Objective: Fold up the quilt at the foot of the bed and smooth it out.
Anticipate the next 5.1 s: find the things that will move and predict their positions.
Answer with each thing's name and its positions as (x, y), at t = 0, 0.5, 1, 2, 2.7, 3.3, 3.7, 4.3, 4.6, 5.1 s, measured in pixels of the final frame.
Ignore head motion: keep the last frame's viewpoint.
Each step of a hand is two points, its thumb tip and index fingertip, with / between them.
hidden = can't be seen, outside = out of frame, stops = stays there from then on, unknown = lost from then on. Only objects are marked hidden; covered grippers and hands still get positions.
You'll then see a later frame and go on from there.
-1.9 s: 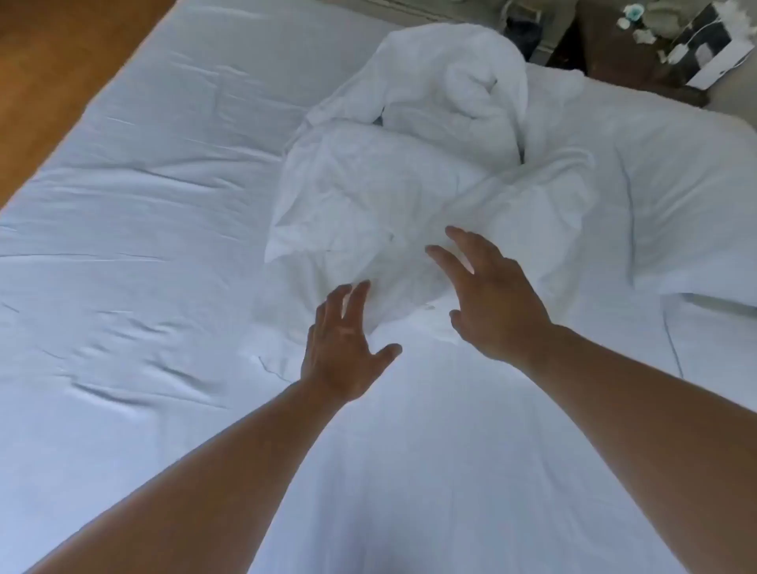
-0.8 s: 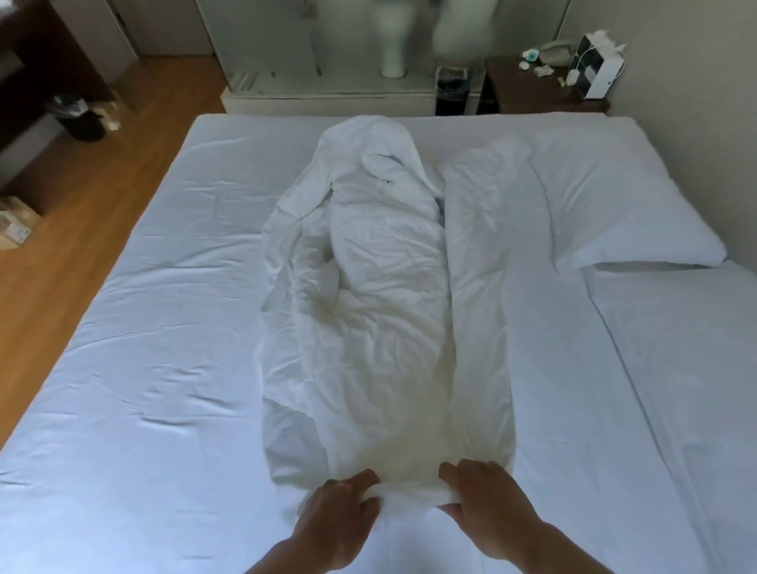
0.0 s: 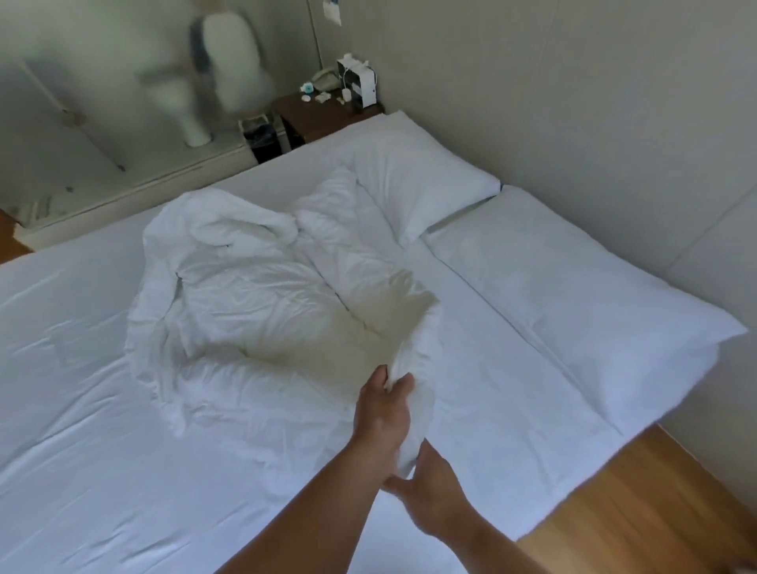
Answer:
white quilt: (284, 320) (306, 337) (407, 308) (407, 379) (415, 391) (407, 397) (348, 324) (348, 324) (348, 324) (342, 331)
left hand: (408, 375)/(406, 387) (498, 375)/(481, 375) (606, 328)/(583, 328) (546, 359)/(540, 355) (545, 371)/(563, 365) (518, 347)/(518, 341) (511, 398)/(511, 380) (289, 459)/(291, 425) (264, 429)/(275, 397) (276, 414)/(282, 405)
right hand: (374, 476)/(385, 451) (510, 467)/(539, 496) (644, 410)/(653, 425) (597, 491)/(597, 513) (592, 464)/(611, 452) (594, 435)/(600, 422) (588, 449)/(602, 423) (374, 470)/(363, 440) (309, 455)/(302, 424) (322, 427)/(317, 422)

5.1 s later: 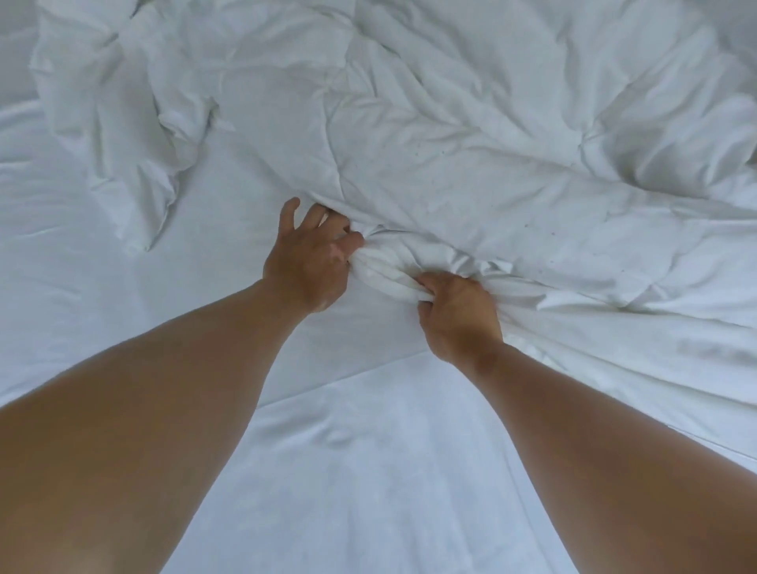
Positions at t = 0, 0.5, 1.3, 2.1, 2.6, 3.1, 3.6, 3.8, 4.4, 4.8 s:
white quilt: (461, 142) (466, 185) (435, 291) (439, 241) (350, 304) (289, 375) (381, 315) (370, 326) (175, 396) (29, 477)
left hand: (334, 258)/(347, 244) (330, 423)/(325, 427) outside/(221, 551) (271, 385)/(302, 329) outside outside (124, 441)/(171, 415) (95, 459)/(135, 437) outside outside
right hand: (428, 299)/(414, 288) (424, 513)/(442, 544) outside (282, 508)/(297, 449) outside outside outside outside/(222, 569) outside outside

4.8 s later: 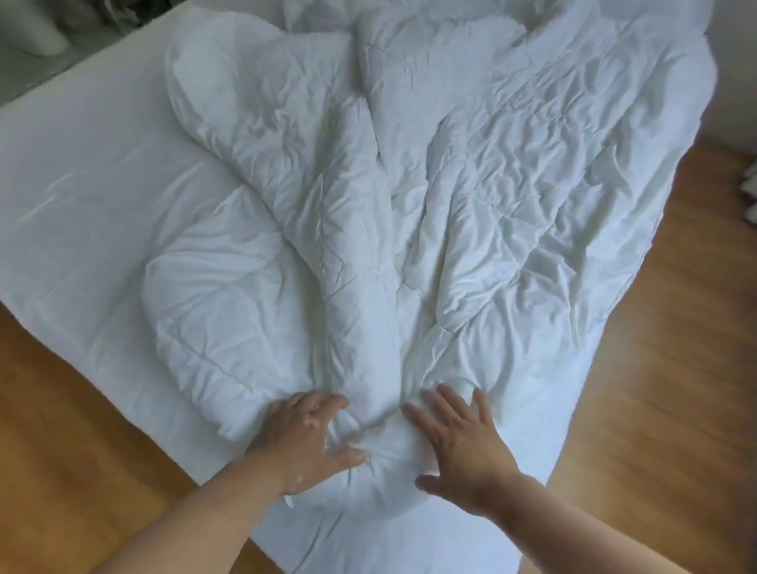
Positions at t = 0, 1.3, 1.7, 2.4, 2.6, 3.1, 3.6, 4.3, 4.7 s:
white quilt: (408, 213) (407, 271) (434, 264) (455, 321) (460, 348) (412, 348) (366, 287) (308, 285) (271, 297)
left hand: (368, 456)/(351, 401) outside/(383, 571) outside outside outside (260, 569)/(300, 504) (202, 414)/(259, 385) (196, 372)/(193, 365) (87, 467)/(106, 454)
right hand: (417, 482)/(404, 400) outside unknown

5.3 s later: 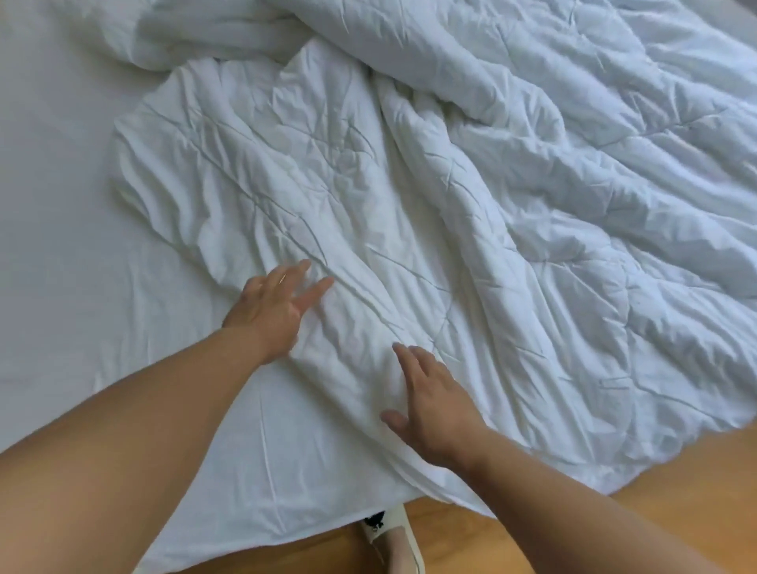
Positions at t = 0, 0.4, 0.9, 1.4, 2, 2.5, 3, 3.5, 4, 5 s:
white quilt: (461, 178) (424, 211) (393, 221) (351, 233) (322, 258) (311, 278) (206, 312) (129, 336) (165, 315) outside
left hand: (289, 323)/(325, 270) (310, 275)/(328, 262) (295, 358)/(281, 349) (271, 502)/(285, 446) (210, 303)/(235, 282) (198, 323)/(209, 313) (102, 489)/(118, 459) (14, 429)/(78, 372) (83, 374)/(107, 354) outside
right hand: (383, 406)/(398, 338) (351, 368)/(364, 328) (356, 425)/(347, 421) (363, 526)/(348, 493) (218, 393)/(244, 362) (226, 398)/(235, 392) (159, 540)/(165, 545) outside/(50, 426) (70, 431)/(92, 399) outside

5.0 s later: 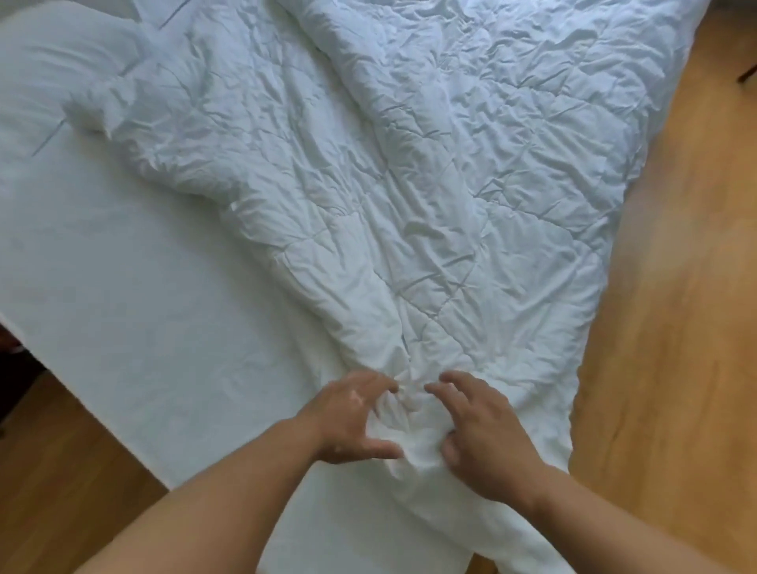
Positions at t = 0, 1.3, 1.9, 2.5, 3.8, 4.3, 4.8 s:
white quilt: (414, 178) (344, 194) (360, 230) (313, 254) (342, 319) (388, 347) (413, 393)
left hand: (402, 452)/(400, 387) (304, 385)/(296, 362) (332, 393)/(352, 379) (275, 518)/(251, 532) outside outside outside
right hand: (452, 437)/(430, 393) (414, 441)/(423, 415) (366, 453)/(407, 399) outside outside outside outside

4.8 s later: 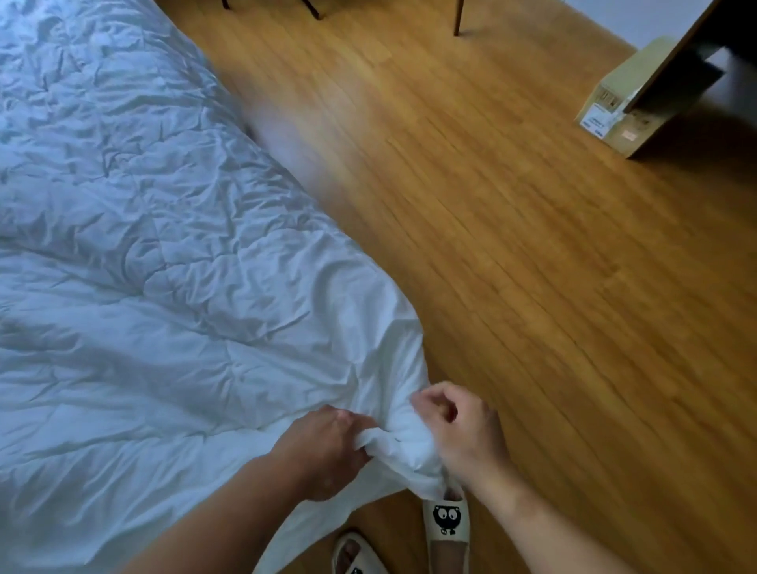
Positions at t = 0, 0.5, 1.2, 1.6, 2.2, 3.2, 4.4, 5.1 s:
white quilt: (166, 284) (177, 289) (63, 299) outside outside outside outside outside
left hand: (376, 444)/(369, 445) (387, 447)/(401, 416) (212, 524)/(185, 468) outside outside/(13, 478) outside outside outside
right hand: (409, 393)/(417, 391) (396, 361)/(415, 347) (274, 522)/(251, 469) outside/(43, 537) (105, 498)/(103, 494) outside outside outside

